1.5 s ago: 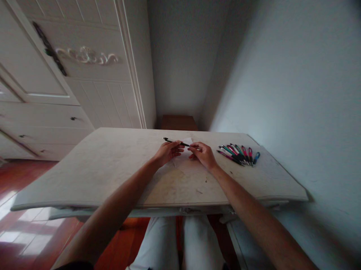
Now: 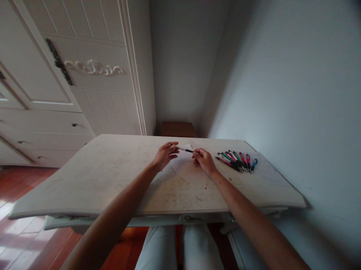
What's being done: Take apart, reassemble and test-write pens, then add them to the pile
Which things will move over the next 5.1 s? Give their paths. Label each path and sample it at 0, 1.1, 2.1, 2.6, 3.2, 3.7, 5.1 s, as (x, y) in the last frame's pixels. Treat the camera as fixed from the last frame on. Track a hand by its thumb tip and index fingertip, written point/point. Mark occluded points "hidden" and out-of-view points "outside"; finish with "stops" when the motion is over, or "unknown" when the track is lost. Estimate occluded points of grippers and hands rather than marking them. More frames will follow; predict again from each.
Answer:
white and black pen: (184, 149) (183, 149) (185, 148) (185, 148) (185, 149) (186, 149) (162, 156)
left hand: (177, 146)/(177, 144) (174, 142)/(173, 147) (175, 144)/(174, 148) (175, 143)/(174, 151) (176, 144)/(174, 149) (177, 146)/(174, 145) (158, 139)/(158, 145)
right hand: (193, 152)/(194, 155) (193, 152)/(194, 155) (197, 149)/(196, 154) (198, 148)/(196, 154) stops

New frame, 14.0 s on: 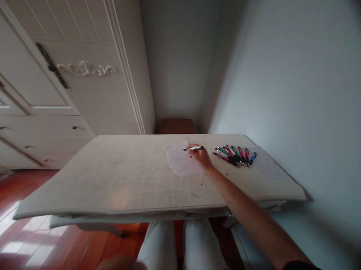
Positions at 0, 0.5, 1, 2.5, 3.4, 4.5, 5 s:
white and black pen: (194, 149) (196, 141) (194, 146) (197, 146) (197, 146) (200, 144) (193, 151)
right hand: (189, 150)/(187, 150) (191, 142)/(190, 141) (189, 150)/(190, 152) (192, 150)/(193, 153) (192, 151)/(193, 154) (193, 146)/(195, 148) (187, 155)/(190, 158)

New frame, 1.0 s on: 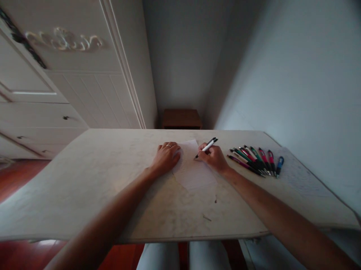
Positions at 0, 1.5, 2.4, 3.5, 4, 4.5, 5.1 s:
white and black pen: (206, 148) (209, 148) (210, 149) (213, 145) (204, 155) (207, 155) (209, 153)
right hand: (199, 153)/(200, 155) (203, 153)/(204, 157) (203, 154)/(203, 158) (204, 148)/(206, 150) (196, 161)/(201, 164) (198, 161)/(205, 167) (198, 157)/(197, 161)

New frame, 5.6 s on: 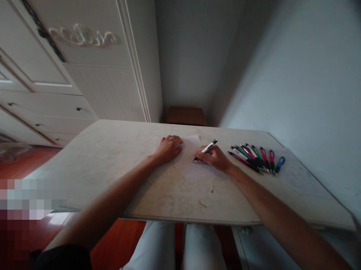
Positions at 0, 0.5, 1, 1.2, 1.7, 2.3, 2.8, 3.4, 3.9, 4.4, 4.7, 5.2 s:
white and black pen: (205, 150) (207, 149) (213, 142) (220, 139) (212, 136) (208, 140) (199, 151) (203, 141) (212, 133) (219, 133) (234, 140) (280, 193)
right hand: (195, 154)/(198, 161) (196, 153)/(201, 160) (202, 144)/(205, 150) (212, 137)/(209, 134) (211, 139)/(208, 132) (204, 143)/(209, 140) (198, 153)/(201, 151) (204, 143)/(199, 137) (211, 137)/(207, 133) (213, 135)/(215, 133) (232, 140)/(230, 146) (275, 189)/(267, 180)

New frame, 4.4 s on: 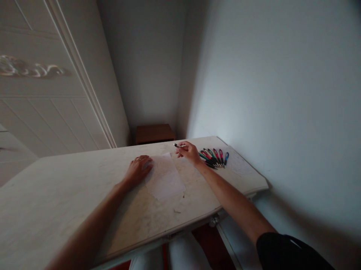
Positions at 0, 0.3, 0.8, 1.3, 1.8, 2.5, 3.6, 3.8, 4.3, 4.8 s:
white and black pen: (180, 146) (191, 149) (227, 180) (217, 181) (212, 175) (221, 171) hidden hidden hidden hidden
right hand: (176, 148)/(178, 147) (189, 150)/(190, 155) (224, 179)/(219, 174) (223, 180)/(216, 176) (222, 177)/(217, 173) (232, 174)/(229, 166) (222, 169)/(208, 157) (219, 167)/(210, 153) (207, 170)/(210, 150) (207, 162)/(208, 154)

